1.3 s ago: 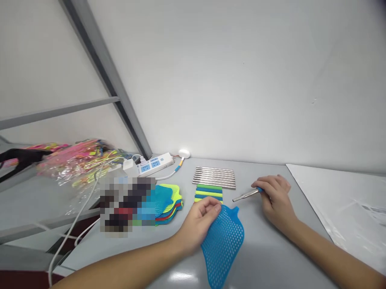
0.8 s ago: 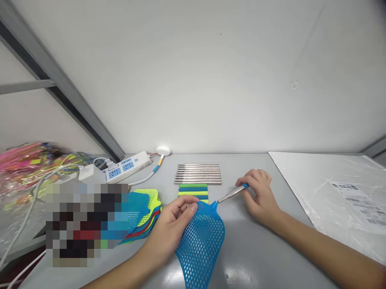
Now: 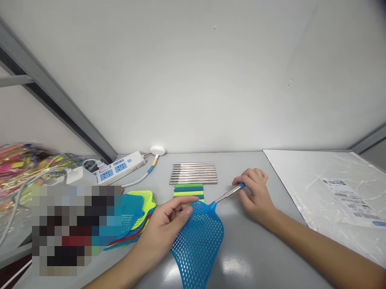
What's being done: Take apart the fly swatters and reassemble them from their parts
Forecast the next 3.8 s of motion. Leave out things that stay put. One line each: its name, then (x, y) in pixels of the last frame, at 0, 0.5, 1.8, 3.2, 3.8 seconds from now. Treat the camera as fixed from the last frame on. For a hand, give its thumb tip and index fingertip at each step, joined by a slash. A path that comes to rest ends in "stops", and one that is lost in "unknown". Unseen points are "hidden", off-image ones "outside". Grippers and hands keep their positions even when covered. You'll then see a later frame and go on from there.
blue mesh swatter head: (198, 242) (200, 257) (179, 216) (179, 188) (153, 212)
telescopic metal rod with blue grip: (236, 189) (243, 197) (231, 195) (223, 216) (220, 225)
left hand: (194, 208)/(197, 201) (199, 219)/(203, 207) (186, 206)/(189, 198) (198, 220)/(206, 208) (190, 219)/(199, 217)
right hand: (242, 188)/(234, 188) (250, 189)/(240, 189) (242, 187)/(228, 187) (218, 223)/(222, 231) (221, 232)/(233, 241)

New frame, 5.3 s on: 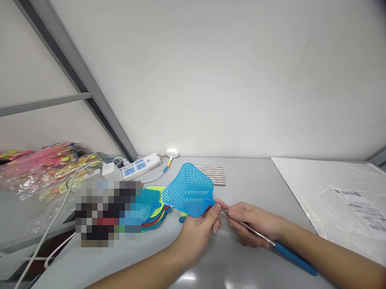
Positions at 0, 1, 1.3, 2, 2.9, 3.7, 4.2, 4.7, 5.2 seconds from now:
blue mesh swatter head: (189, 191) (118, 148) (97, 143) (31, 148) (28, 153) (29, 143) (5, 145) (34, 144) (35, 152)
telescopic metal rod with blue grip: (262, 237) (223, 201) (217, 190) (178, 185) (161, 168) (159, 167) (151, 168) (168, 174) (171, 175)
left hand: (219, 204)/(226, 208) (152, 157)/(157, 162) (131, 150)/(138, 153) (179, 180)/(190, 184) (145, 161)/(155, 163) (145, 158)/(156, 161) (134, 159)/(148, 162) (141, 163)/(151, 165) (145, 164)/(156, 166)
right hand: (229, 209)/(239, 230) (232, 204)/(245, 220) (237, 200)/(251, 212) (233, 200)/(243, 207) (254, 175)/(263, 182) (253, 174)/(262, 182) (270, 173)/(272, 165) (281, 189)/(290, 177) (268, 194)/(267, 191)

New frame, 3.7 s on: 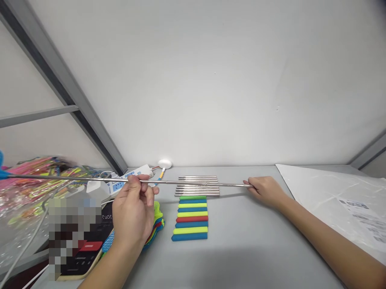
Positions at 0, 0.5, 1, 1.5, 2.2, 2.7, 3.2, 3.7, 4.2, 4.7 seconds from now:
blue mesh swatter head: (2, 167) outside (7, 168) (7, 178) outside (15, 185) (14, 186) (17, 195) (52, 191) (71, 190)
telescopic metal rod with blue grip: (151, 182) (141, 185) (160, 190) (163, 190) (177, 185) (207, 204) (187, 202) (191, 210) (218, 215) (229, 219)
left hand: (136, 175)/(147, 177) (123, 176)/(138, 178) (131, 180)/(142, 181) (136, 181)/(147, 181) (136, 179)/(148, 180) (141, 187)/(153, 190) (136, 187)/(154, 193) (154, 199)/(177, 199) (119, 189)/(148, 183) (107, 185)/(130, 183)
right hand: (248, 184)/(256, 192) (263, 182)/(265, 173) (276, 198)/(283, 184) (262, 205)/(262, 202) (290, 185)/(300, 173) (349, 231)/(371, 234) (318, 221)/(311, 218) (314, 227)/(309, 224) (339, 240)/(331, 232) (342, 233)/(339, 240)

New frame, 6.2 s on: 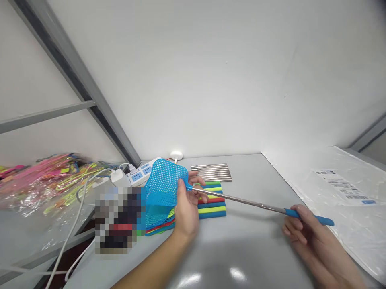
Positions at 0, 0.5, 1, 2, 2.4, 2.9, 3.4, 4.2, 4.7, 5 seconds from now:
blue mesh swatter head: (166, 183) (159, 181) (172, 185) (229, 154) (251, 168) (251, 167) (246, 165) stops
telescopic metal rod with blue grip: (256, 204) (247, 207) (230, 208) (258, 203) (274, 199) (269, 198) (270, 206) stops
blue handle grip: (211, 215) (211, 215) (211, 215) (211, 215) (211, 215) (211, 215) (211, 215) (211, 215) (213, 218) (216, 223)
left hand: (181, 179)/(196, 174) (176, 179)/(192, 184) (192, 185)/(211, 192) (215, 191)/(229, 189) (234, 219)/(242, 215) (240, 227)/(247, 233) (252, 244)/(240, 247) (221, 218)/(213, 221) (214, 221)/(206, 221) (222, 233)/(212, 227)
right hand: (295, 206)/(292, 213) (280, 209)/(287, 228) (243, 209)/(243, 220) (266, 217)/(258, 222) (281, 205)/(280, 215) (273, 209)/(279, 217) (270, 208)/(280, 222) (232, 170)/(234, 176) (207, 165)/(208, 167) (207, 167)/(208, 168)

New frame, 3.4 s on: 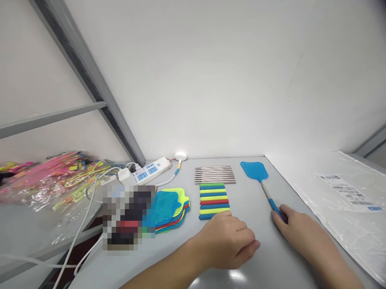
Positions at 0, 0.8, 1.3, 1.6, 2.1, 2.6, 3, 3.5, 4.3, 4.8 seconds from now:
blue handle grip: (208, 217) (208, 217) (207, 218) (209, 219) (238, 247) (235, 204) (258, 192) (255, 186) (265, 178) (267, 172)
telescopic metal rod: (213, 167) (213, 167) (213, 167) (212, 166) (214, 152) (260, 165) (255, 170) (255, 172) (268, 164) (268, 165)
left hand: (257, 246)/(245, 248) (226, 219)/(218, 222) (219, 222)/(210, 222) (227, 234)/(216, 228) (254, 262)/(246, 248) (234, 201)/(236, 208) (243, 200)/(245, 208) (238, 200)/(243, 205) (248, 208)/(246, 199) (254, 219)/(257, 217)
right hand: (274, 211)/(284, 225) (237, 172)/(239, 178) (211, 166)/(212, 168) (211, 168)/(212, 170) (217, 156)/(217, 157) (260, 158)/(260, 160) (254, 163)/(255, 167) (255, 163)/(255, 167) (266, 160)/(264, 169) (262, 166)/(259, 163)

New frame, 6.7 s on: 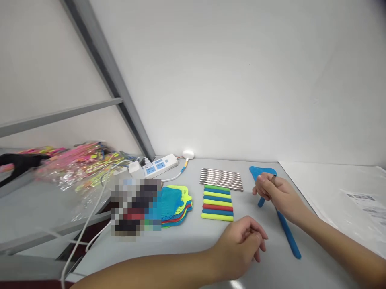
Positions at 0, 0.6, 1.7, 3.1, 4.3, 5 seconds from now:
blue handle grip: (262, 200) (259, 218) hidden hidden hidden hidden
telescopic metal rod: (270, 185) (251, 221) (265, 221) (261, 190) (262, 192) (264, 200)
blue mesh swatter head: (166, 202) (170, 204) (229, 237) (217, 191) (216, 193) (217, 202)
left hand: (262, 236)/(267, 240) (172, 235)/(175, 207) (232, 196)/(231, 200) (216, 192)/(219, 186) (218, 194)/(222, 203) (225, 201)/(227, 219)
right hand: (260, 176)/(268, 194) (251, 222)/(253, 224) (264, 212)/(259, 198) (267, 192)/(262, 191) (269, 194)/(264, 189) (268, 201)/(265, 196)

